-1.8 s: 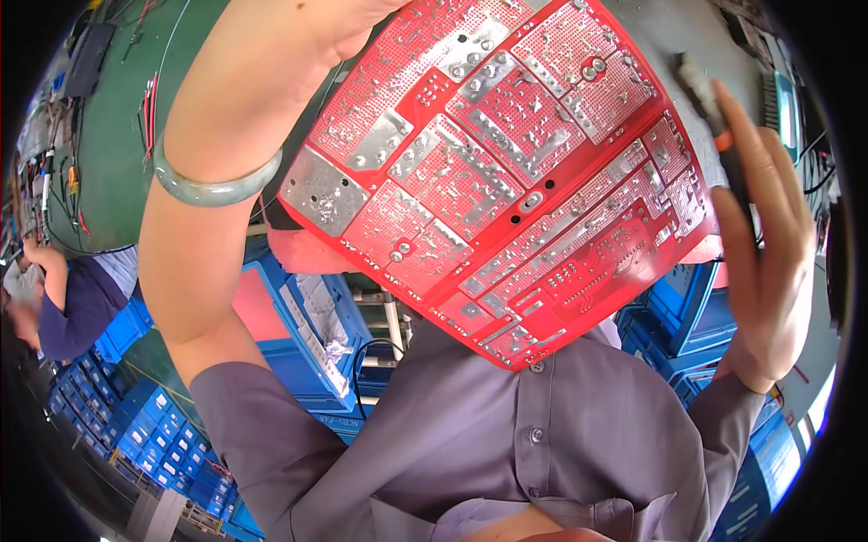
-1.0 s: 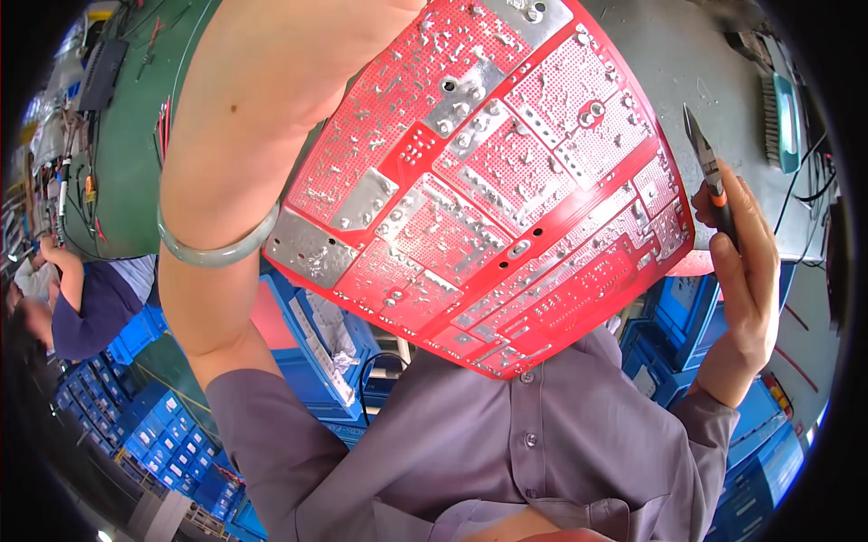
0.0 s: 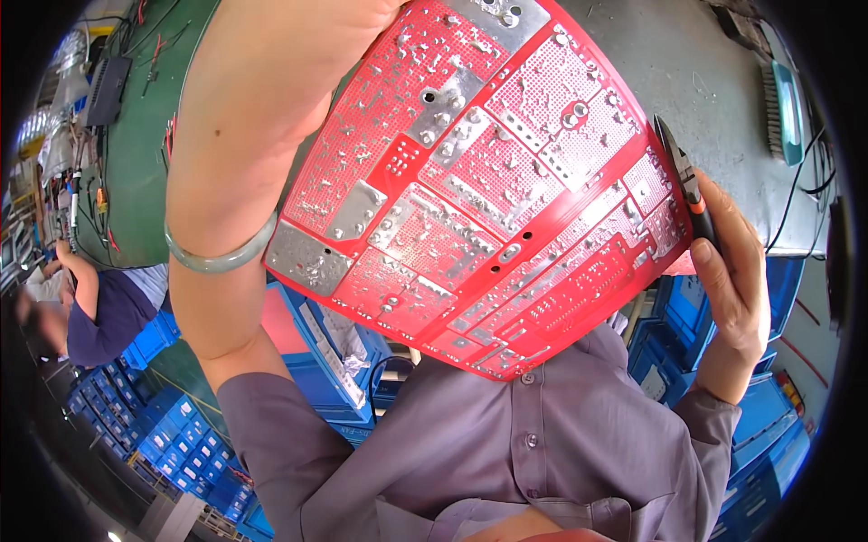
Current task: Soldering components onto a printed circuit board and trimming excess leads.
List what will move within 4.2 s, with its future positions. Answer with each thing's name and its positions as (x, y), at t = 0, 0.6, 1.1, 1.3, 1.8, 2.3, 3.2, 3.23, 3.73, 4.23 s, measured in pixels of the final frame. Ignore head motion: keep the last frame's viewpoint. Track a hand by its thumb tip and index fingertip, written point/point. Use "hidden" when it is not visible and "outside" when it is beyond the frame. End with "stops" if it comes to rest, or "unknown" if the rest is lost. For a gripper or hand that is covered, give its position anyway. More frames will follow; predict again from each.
red printed circuit board: (477, 190) (483, 193) (483, 193) (483, 189) (488, 204) (493, 188) (495, 185) (497, 187) (503, 200) (498, 175)
black and orange side cutters: (694, 199) (716, 261) (722, 202) (706, 183) (683, 264) (660, 173) (718, 110) (732, 100) (684, 211) (708, 97)
silver solder wire: (187, 68) (267, 186) (193, 219) (215, 265) (278, 301) (248, 276) (219, 269) (223, 281) (268, 268) (171, 264)
left hand: outside outside (288, 259)/(335, 267) (346, 279)/(358, 244) (353, 289)/(318, 213) (334, 264)/(295, 181) (332, 246)/(299, 167) (336, 250)/(301, 168) (347, 254)/(308, 167) (279, 295)/(248, 230)
right hand: (685, 237)/(685, 158) (697, 285)/(712, 207) (695, 261)/(695, 187) (676, 258)/(669, 181) (659, 312)/(653, 242) (702, 177)/(676, 109) (724, 150)/(686, 90) (728, 156)/(688, 93) (712, 259)/(685, 182) (734, 202)/(719, 98)

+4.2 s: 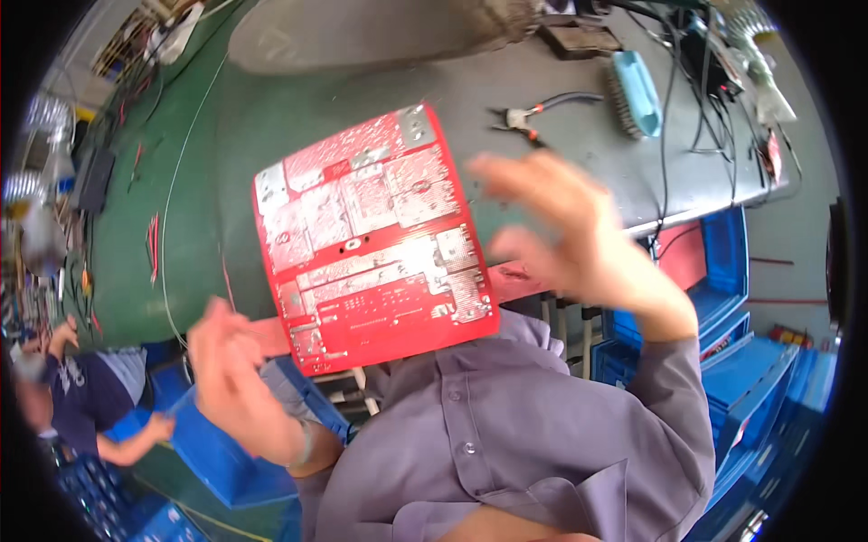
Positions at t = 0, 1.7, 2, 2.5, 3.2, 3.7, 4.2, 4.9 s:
silver solder wire: (167, 298) (270, 343) (273, 345) (272, 350) (285, 278) (279, 278) (303, 276) (302, 272)
black soldering iron: hidden hidden (543, 257) (464, 270) (453, 268) (448, 267) (436, 273) (424, 270)
left hand: (233, 324)/(214, 284) (256, 368)/(239, 359) (259, 369)/(244, 361) (261, 372)/(243, 364) (271, 330)/(264, 302) (265, 305)/(267, 281) (284, 303)/(281, 277) (287, 305)/(281, 277)

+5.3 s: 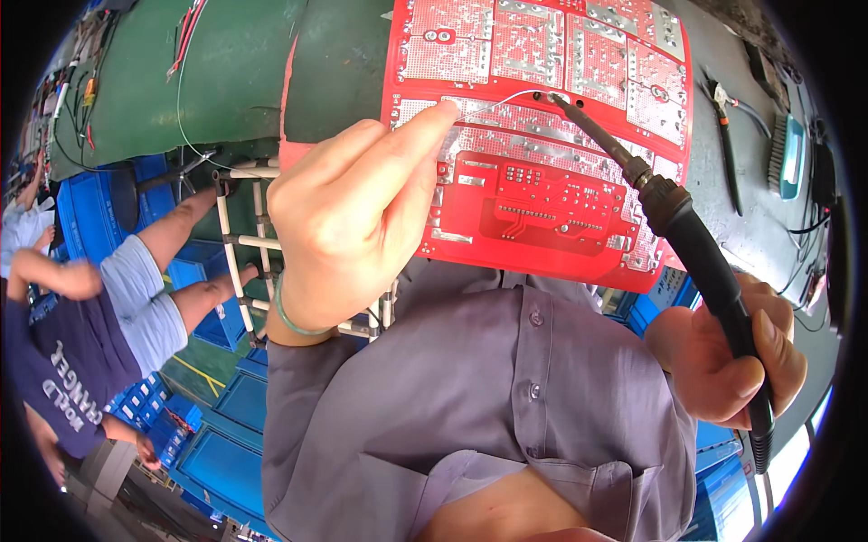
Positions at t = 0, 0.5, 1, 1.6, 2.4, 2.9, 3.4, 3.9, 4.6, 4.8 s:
silver solder wire: (468, 117) (472, 105) (477, 104) (472, 94) (477, 88) (605, 161) (187, 156) (174, 149) (412, 43) (430, 39)
black soldering iron: (685, 230) (681, 217) (678, 219) (680, 207) (677, 198) (747, 280) (806, 236) (798, 220) hidden hidden
left hand: (413, 151)/(441, 106) (416, 140)/(443, 97) (416, 125)/(449, 91) (411, 120)/(443, 86) (415, 113)/(450, 81) (537, 173)/(580, 146) outside (378, 25)/(376, 8) (413, 75)/(426, 57) (418, 85)/(425, 63)
right hand: (721, 402)/(774, 313) (751, 402)/(768, 311) (735, 410)/(786, 305) (743, 407)/(796, 302) (744, 392)/(793, 286) (768, 438)/(809, 367) unknown

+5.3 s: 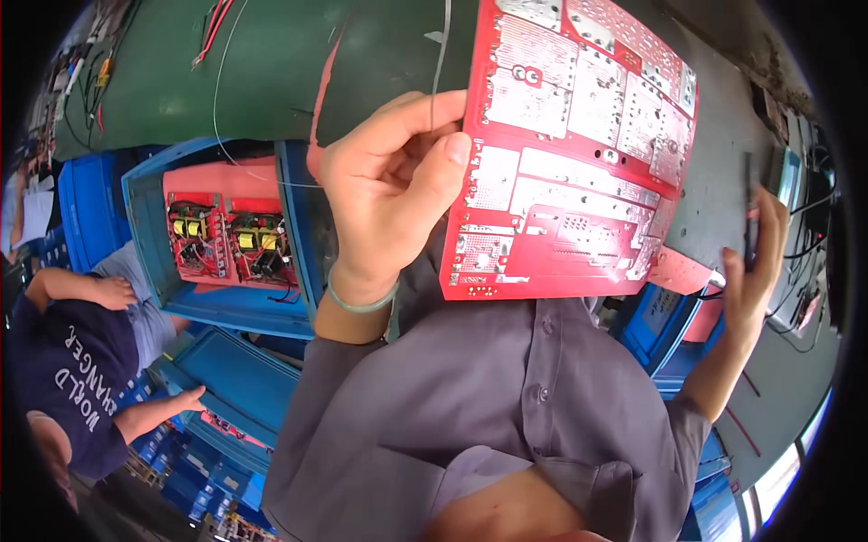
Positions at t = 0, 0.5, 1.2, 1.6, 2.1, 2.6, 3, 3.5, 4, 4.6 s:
red printed circuit board: (586, 152) (615, 194) (549, 201) (562, 201) (562, 197) (561, 185) (563, 192) stops
black and orange side cutters: (751, 217) (644, 209) (592, 218) (594, 211) (760, 222) (753, 231) (671, 235) (620, 232) (611, 224) (617, 234)
silver solder wire: (434, 92) (481, 146) (394, 167) (410, 167) (392, 151) (388, 138) (397, 154) (397, 172) stops
left hand: (461, 140)/(469, 95) (508, 191)/(514, 139) (434, 210)/(435, 155) (442, 209)/(445, 158) (429, 190)/(432, 139) (416, 168)/(420, 127) (433, 181)/(435, 134) (442, 197)/(440, 144) (437, 189)/(436, 139) (436, 189)/(439, 142)
right hand: (726, 224)/(748, 181) (652, 247)/(677, 184) (625, 259)/(639, 193) (627, 251)/(635, 191) (752, 223)/(762, 175) (768, 223)/(749, 197) (680, 247)/(685, 212) (615, 259)/(650, 205) (612, 250)/(641, 202) (610, 254)/(641, 208)

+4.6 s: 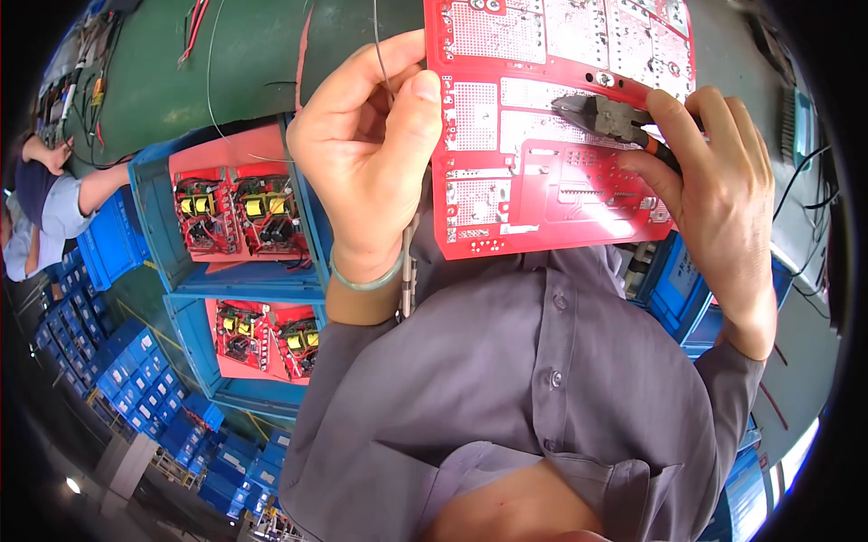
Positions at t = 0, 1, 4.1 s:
black and orange side cutters: (640, 131) (687, 164) hidden
silver solder wire: (381, 61) (201, 147) (197, 186)
left hand: (429, 73)/(426, 31) (376, 13)/outside outside
right hand: (637, 158)/(659, 100) (667, 195)/(682, 121) unknown

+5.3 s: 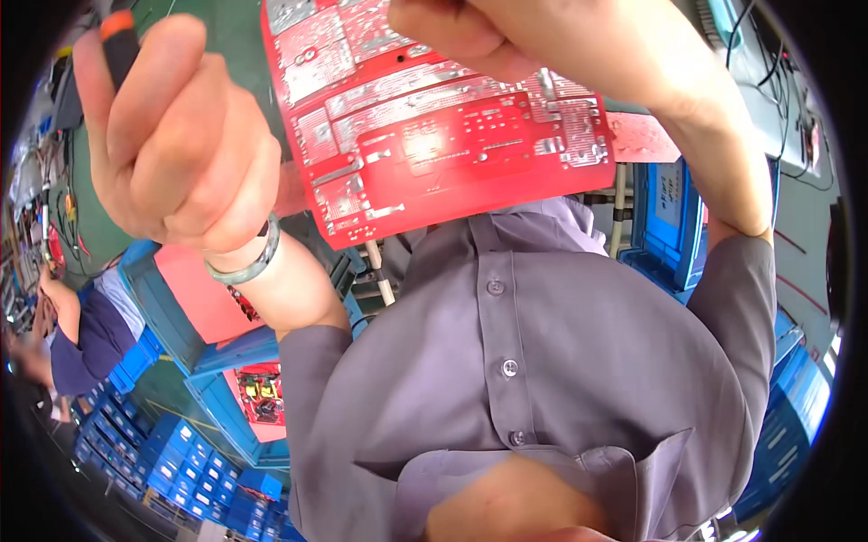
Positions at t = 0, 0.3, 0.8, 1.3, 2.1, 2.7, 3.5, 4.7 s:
red printed circuit board: (427, 75) (427, 75) (427, 75) (427, 75) (423, 68) (443, 66) (452, 66) (436, 67)
black and orange side cutters: (119, 38) (178, 83) (323, 207) (668, 11) (658, 145) (622, 159) (598, 171) (640, 66)
silver solder wire: hidden hidden hidden (151, 179) (256, 87) (219, 108) (204, 142) (215, 140)

